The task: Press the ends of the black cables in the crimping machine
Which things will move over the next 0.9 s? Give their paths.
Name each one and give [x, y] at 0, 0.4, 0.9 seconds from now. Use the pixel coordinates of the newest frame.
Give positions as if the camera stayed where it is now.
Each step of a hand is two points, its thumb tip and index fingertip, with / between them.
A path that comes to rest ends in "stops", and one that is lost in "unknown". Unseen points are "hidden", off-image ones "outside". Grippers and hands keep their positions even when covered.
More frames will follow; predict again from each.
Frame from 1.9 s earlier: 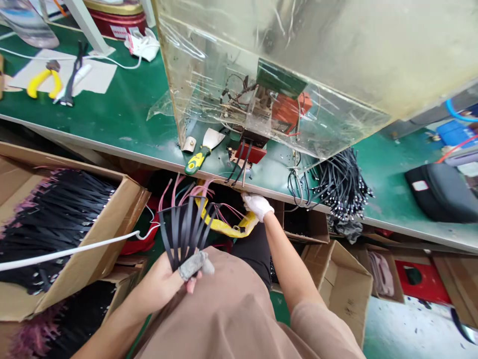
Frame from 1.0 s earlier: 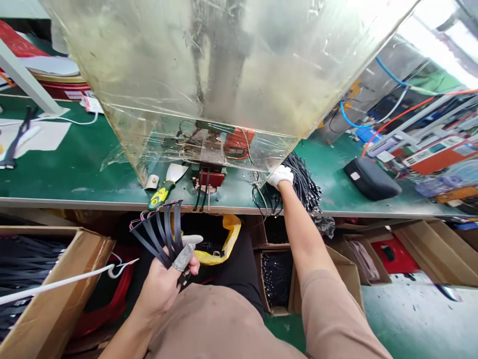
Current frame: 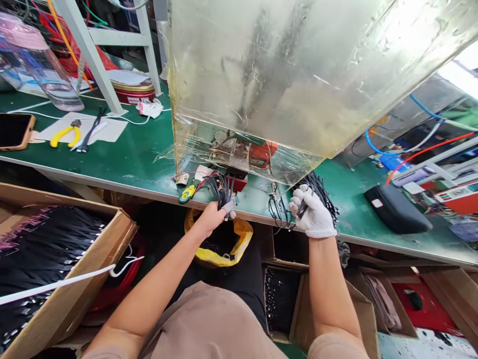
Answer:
bundle of black flat cables with pink wire ends: [219, 188] [211, 210] [136, 235]
pair of black flat cables: [302, 202] [299, 204] [229, 221]
left hand: [238, 203]/[233, 213] [227, 225]/[222, 243] [175, 243]/[169, 264]
right hand: [301, 191]/[303, 189] [288, 207]/[288, 201] [223, 240]/[219, 241]

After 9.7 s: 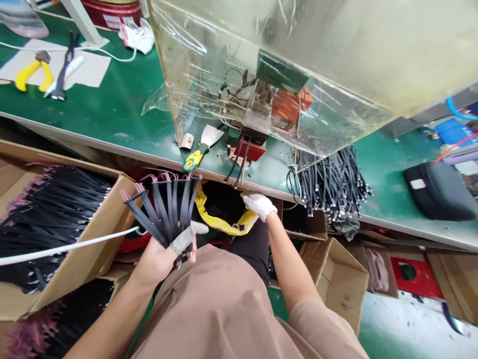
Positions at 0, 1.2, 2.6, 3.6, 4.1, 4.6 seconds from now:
bundle of black flat cables with pink wire ends: [166, 211] [190, 148] hidden hidden [199, 234] [170, 241]
pair of black flat cables: hidden hidden [242, 178] [245, 169] [240, 163] [240, 163]
left hand: [195, 234]/[200, 239] [232, 166]/[218, 174] unknown

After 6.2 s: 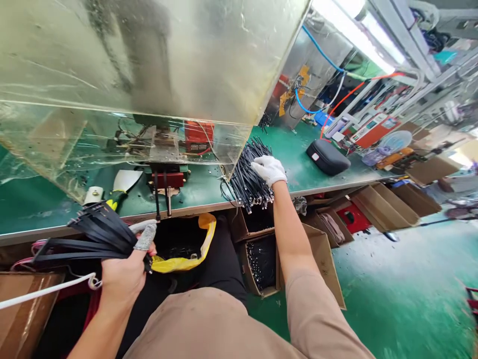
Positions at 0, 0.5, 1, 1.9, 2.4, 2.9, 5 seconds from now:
bundle of black flat cables with pink wire ends: [101, 234] [112, 210] [151, 195] hidden hidden outside [123, 317]
pair of black flat cables: hidden hidden [262, 176] [182, 229] [175, 216] [174, 206] [160, 197]
left hand: [158, 231]/[139, 240] [151, 214]/[148, 227] [183, 207]/[177, 213] unknown
right hand: [253, 164]/[255, 162] [256, 158]/[258, 162] [260, 151]/[259, 152] [174, 235]/[172, 239] [163, 217]/[167, 217] [159, 200]/[164, 204] unknown

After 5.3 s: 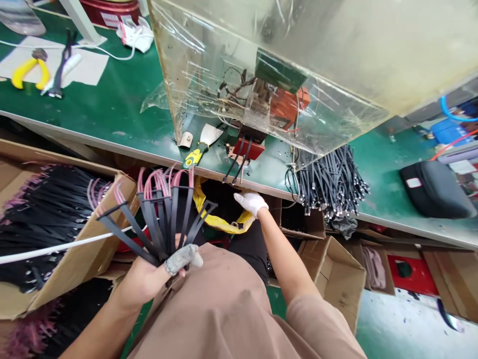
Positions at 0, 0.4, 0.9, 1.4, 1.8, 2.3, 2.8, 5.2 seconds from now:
bundle of black flat cables with pink wire ends: [158, 224] [170, 198] [187, 185] [198, 147] [230, 158] [215, 167] hidden [188, 224]
pair of black flat cables: hidden hidden hidden [359, 172] [329, 189] [325, 187] [242, 192] [237, 161]
left hand: [194, 250]/[192, 252] [208, 216]/[207, 213] [226, 209]/[221, 198] [240, 165]/[225, 169] [253, 178]/[244, 184] [240, 188]/[236, 199] unknown

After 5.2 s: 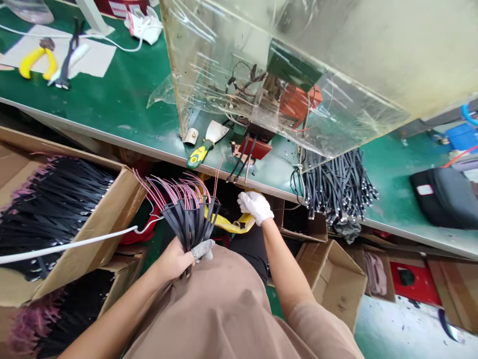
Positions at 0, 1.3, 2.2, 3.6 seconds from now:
bundle of black flat cables with pink wire ends: [190, 221] [204, 215] [228, 190] [233, 145]
left hand: [214, 244]/[205, 256] [220, 234]/[211, 253] [224, 216]/[227, 216] [244, 172]/[241, 169]

